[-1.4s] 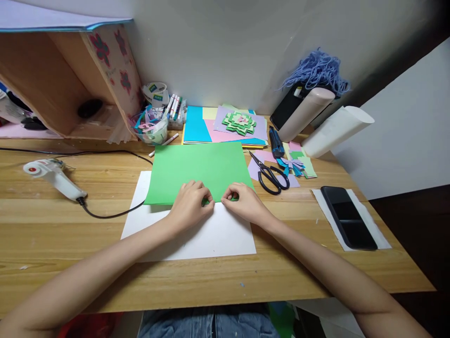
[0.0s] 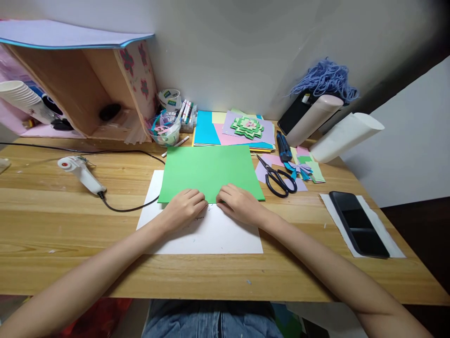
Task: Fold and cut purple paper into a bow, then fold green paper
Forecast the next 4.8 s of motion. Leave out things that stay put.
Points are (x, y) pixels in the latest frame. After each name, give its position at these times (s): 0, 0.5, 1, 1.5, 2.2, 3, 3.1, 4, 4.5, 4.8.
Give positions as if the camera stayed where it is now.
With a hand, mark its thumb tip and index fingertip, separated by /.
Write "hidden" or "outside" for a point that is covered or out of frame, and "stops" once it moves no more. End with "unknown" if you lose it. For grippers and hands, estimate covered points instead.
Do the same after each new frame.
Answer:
left hand: (204, 206)/(204, 208) (206, 201)/(205, 202) (205, 200)/(202, 200) (211, 201)/(208, 202) (202, 202)/(197, 202) (201, 202)/(195, 204) (201, 202)/(195, 204) (201, 202)/(196, 204) stops
right hand: (220, 202)/(220, 205) (218, 200)/(218, 203) (220, 199)/(220, 203) (219, 200)/(220, 203) (221, 200)/(221, 204) (223, 200)/(229, 201) (224, 200)/(230, 200) (238, 201)/(246, 197) (229, 201)/(231, 200) (210, 202)/(210, 206)

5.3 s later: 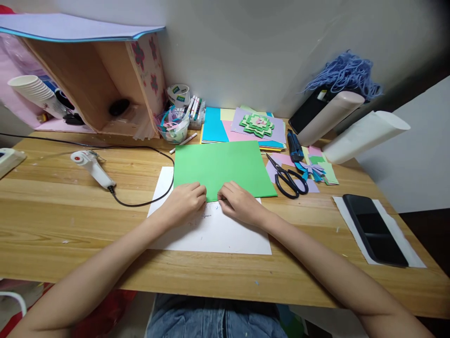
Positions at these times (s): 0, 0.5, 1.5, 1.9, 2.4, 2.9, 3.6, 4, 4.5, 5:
left hand: (204, 201)/(201, 205) (207, 200)/(205, 203) (196, 200)/(194, 204) (190, 202)/(187, 203) (182, 203)/(177, 204) (189, 206)/(189, 201) (205, 201)/(202, 203) (205, 200)/(199, 202) stops
right hand: (222, 200)/(219, 202) (213, 201)/(215, 202) (214, 199)/(215, 201) (214, 200)/(215, 202) (215, 199)/(216, 202) (215, 200)/(216, 202) (208, 200)/(211, 202) (212, 199)/(220, 200) (219, 201)/(222, 201) (218, 201)/(225, 201)

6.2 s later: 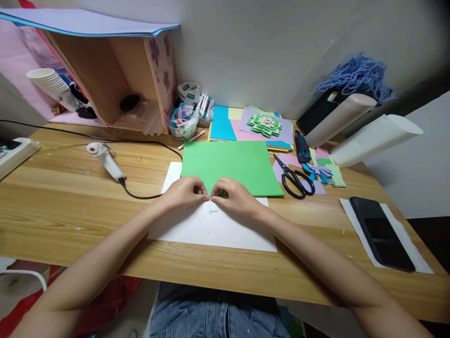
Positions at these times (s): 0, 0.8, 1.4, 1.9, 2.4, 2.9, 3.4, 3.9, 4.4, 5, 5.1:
left hand: (209, 197)/(204, 197) (200, 196)/(197, 198) (196, 197)/(187, 196) (191, 198)/(183, 197) (187, 199)/(177, 193) (186, 200)/(176, 190) (185, 200)/(176, 190) (183, 197)/(179, 190) (218, 195)/(221, 199) (221, 191)/(217, 198) (220, 191)/(217, 196)
right hand: (213, 198)/(214, 199) (211, 197)/(211, 199) (203, 197)/(211, 195) (204, 197)/(211, 195) (204, 197)/(211, 195) (191, 199)/(203, 195) (209, 198)/(223, 195) (231, 197)/(233, 196) (230, 195)/(233, 196) (236, 196)/(236, 202) (235, 195)/(235, 200)

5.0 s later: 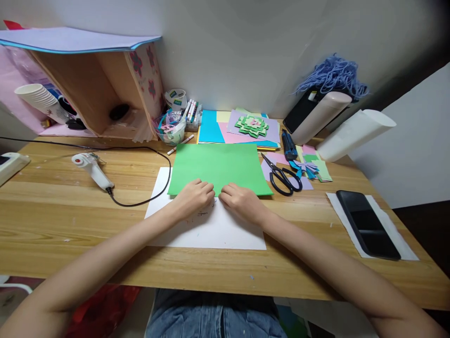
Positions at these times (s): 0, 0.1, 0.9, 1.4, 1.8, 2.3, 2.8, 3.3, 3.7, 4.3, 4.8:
green paper sheet: (219, 169) (219, 168) (218, 168) (218, 167) (216, 167) (214, 168) (214, 169) (210, 170) stops
left hand: (210, 194)/(206, 200) (209, 194)/(207, 199) (214, 193)/(211, 195) (220, 195)/(216, 196) (223, 195)/(222, 197) (222, 195)/(222, 198) (233, 195)/(232, 197) (236, 196)/(236, 199) (237, 194)/(235, 198) (236, 198)/(234, 197) (247, 194)/(245, 198)
right hand: (224, 197)/(225, 203) (224, 196)/(224, 202) (223, 194)/(223, 196) (224, 194)/(226, 196) (231, 196)/(231, 198) (237, 196)/(238, 197) (241, 196)/(243, 196) (245, 196)/(244, 199) (248, 196)/(247, 198) (255, 195)/(257, 197) (256, 194)/(259, 197)

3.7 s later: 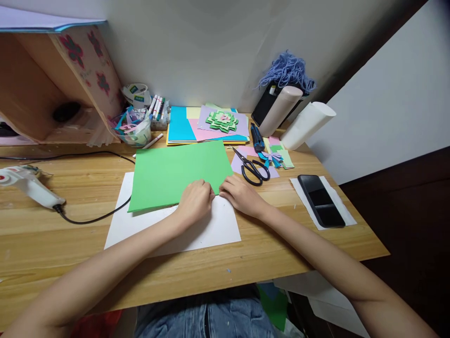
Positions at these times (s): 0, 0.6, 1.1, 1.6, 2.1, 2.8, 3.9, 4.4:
left hand: (211, 193)/(209, 197) (210, 196)/(209, 196) (221, 191)/(219, 195) (222, 194)/(213, 193) (223, 193)/(213, 192) (205, 194)/(198, 194) (162, 209)/(164, 211) (168, 210)/(168, 210)
right hand: (221, 193)/(221, 195) (229, 190)/(231, 192) (229, 189)/(232, 192) (238, 189)/(249, 191) (231, 189)/(229, 191) (245, 198)/(235, 191) (185, 204)/(185, 208) (185, 203)/(184, 206)

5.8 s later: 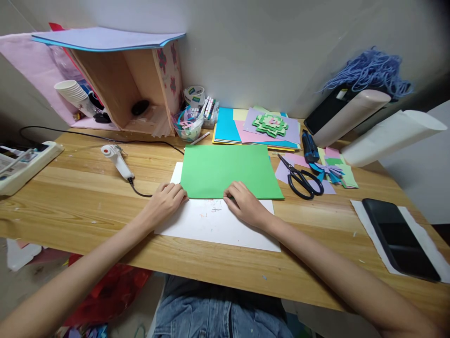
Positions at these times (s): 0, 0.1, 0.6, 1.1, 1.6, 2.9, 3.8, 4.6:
left hand: (187, 197)/(183, 198) (186, 197)/(183, 197) (186, 194)/(178, 196) (190, 197)/(201, 194) (194, 206)/(209, 198) (195, 201)/(189, 204) (219, 208)/(224, 199) (224, 197)/(222, 200)
right hand: (227, 197)/(225, 201) (227, 198)/(225, 201) (227, 196)/(230, 197) (229, 195)/(235, 195) (229, 195)/(223, 197) (278, 201)/(267, 195) (276, 199)/(271, 199) (249, 197)/(249, 200)

